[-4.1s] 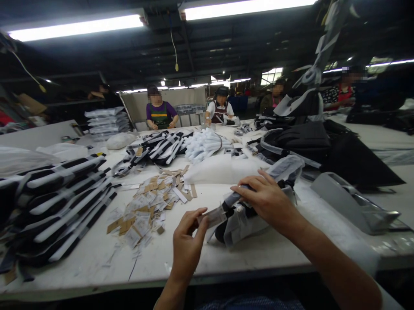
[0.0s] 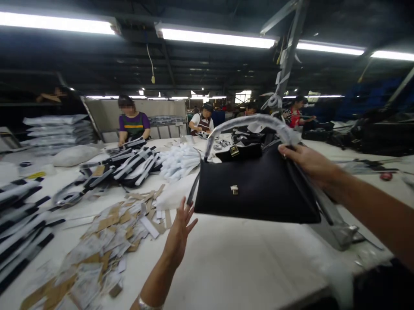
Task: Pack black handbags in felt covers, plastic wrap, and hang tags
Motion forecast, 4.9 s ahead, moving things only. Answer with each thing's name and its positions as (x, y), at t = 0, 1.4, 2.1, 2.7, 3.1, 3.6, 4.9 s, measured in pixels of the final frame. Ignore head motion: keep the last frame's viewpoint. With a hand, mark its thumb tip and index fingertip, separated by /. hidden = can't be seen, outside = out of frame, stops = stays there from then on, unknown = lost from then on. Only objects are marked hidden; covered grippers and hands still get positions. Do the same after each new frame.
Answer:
black handbag with gold clasp: (252, 185) (232, 298) (230, 293) (230, 292) stops
left hand: (180, 200)/(185, 191) (237, 266)/(227, 261) (225, 264)/(225, 255) (221, 267)/(226, 261) (223, 265)/(225, 263) (229, 261)/(227, 263) (226, 252)/(216, 259)
right hand: (276, 141)/(273, 144) (240, 273)/(237, 247) (241, 274)/(238, 252) (242, 276)/(238, 255) (242, 279)/(239, 258) stops

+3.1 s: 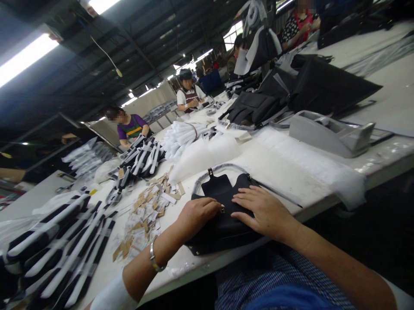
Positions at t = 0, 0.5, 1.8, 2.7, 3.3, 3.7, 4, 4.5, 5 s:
left hand: (217, 202)/(221, 200) (224, 199)/(223, 201) (216, 192)/(212, 200) (219, 197)/(220, 200) (166, 261)/(167, 260) (163, 306)/outside (163, 308)/(165, 305) (167, 308)/(162, 296) (222, 238)/(219, 204)
right hand: (233, 206)/(232, 194) (233, 206)/(232, 194) (234, 208)/(232, 195) (234, 208)/(231, 196) (238, 206)/(234, 196) (241, 206)/(235, 195) (242, 205)/(237, 194) (243, 207)/(235, 193) (243, 215)/(218, 195)

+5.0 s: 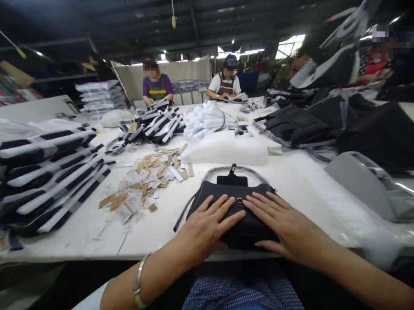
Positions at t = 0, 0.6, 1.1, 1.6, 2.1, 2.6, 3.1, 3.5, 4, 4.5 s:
thin white felt sheet: hidden hidden hidden (212, 146) (210, 128) (232, 193) (230, 198) (229, 203) (236, 204) (236, 205)
left hand: (230, 239)/(244, 205) (222, 232)/(241, 220) (229, 231)/(240, 221) (233, 219)/(237, 215) (235, 220)/(239, 216) (225, 232)/(240, 218) (225, 234)/(238, 220) (238, 247)/(240, 232) (232, 214)/(239, 198) (232, 216)/(235, 207)
right hand: (260, 226)/(244, 196) (251, 214)/(243, 201) (232, 199)/(240, 207) (220, 129)/(225, 123) (220, 123)/(224, 125) (257, 212)/(242, 203) (262, 221)/(235, 212) (264, 224)/(237, 213) (265, 236)/(241, 216) (251, 211)/(236, 205)

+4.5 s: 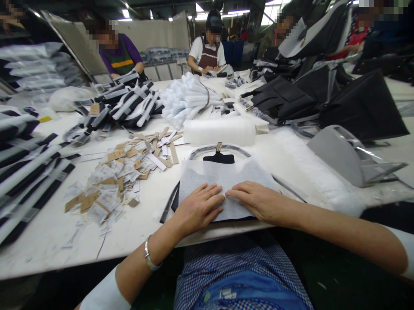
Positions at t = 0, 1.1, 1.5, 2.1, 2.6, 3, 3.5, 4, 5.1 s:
black handbag with gold clasp: (223, 192) (223, 192) (223, 192) (223, 192) (223, 192) (223, 192) (223, 183) (223, 194) (226, 193)
thin white felt sheet: (224, 190) (225, 191) (224, 187) (223, 187) (224, 189) (222, 170) (222, 168) (223, 182) (229, 191)
left hand: (221, 202)/(224, 192) (221, 202)/(225, 195) (221, 206)/(224, 192) (218, 205)/(221, 184) (218, 204)/(219, 184) (211, 169)/(212, 164) (211, 165)/(209, 163) (211, 170)/(210, 165) (225, 200)/(228, 178)
right hand: (241, 194)/(225, 190) (244, 203)/(227, 193) (231, 196)/(228, 187) (238, 204)/(224, 181) (259, 204)/(243, 185) (240, 167)/(231, 161) (240, 161)/(234, 159) (233, 166)/(224, 161) (224, 146)/(221, 139)

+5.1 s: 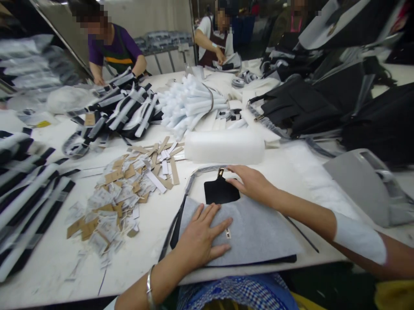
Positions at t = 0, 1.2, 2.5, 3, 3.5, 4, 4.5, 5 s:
black handbag with gold clasp: (230, 229) (226, 228) (221, 221) (224, 221) stops
thin white felt sheet: (233, 232) (225, 240) stops
white foam strip: hidden hidden hidden hidden (279, 125) (229, 226) (221, 228) (223, 249)
left hand: (228, 242)/(232, 214) (222, 249)/(226, 233) (219, 251)/(238, 245) (225, 256)/(234, 244) unknown
right hand: (228, 174)/(225, 164) (239, 239)/(226, 234) (240, 246)/(231, 218) (266, 154)/(260, 146) (301, 119)/(297, 116) (274, 205)/(258, 187) (246, 229)/(231, 209) (248, 242)/(225, 224)

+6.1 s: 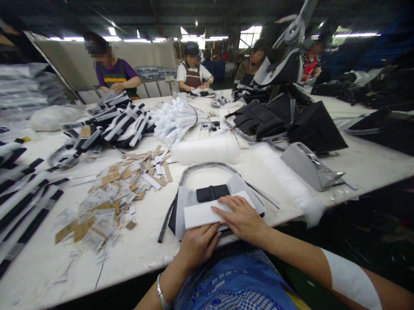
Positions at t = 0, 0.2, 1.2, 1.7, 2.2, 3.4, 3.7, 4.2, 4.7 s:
white foam strip: hidden hidden hidden hidden (232, 111) (243, 225) (244, 231) (233, 239) (236, 238)
right hand: (223, 214)/(213, 202) (223, 213)/(214, 201) (220, 127)/(219, 123) (215, 116)/(216, 113) (233, 107)/(232, 93) (231, 237)/(218, 232) (255, 232)/(244, 228) (258, 214)/(251, 213) (263, 213)/(261, 204)

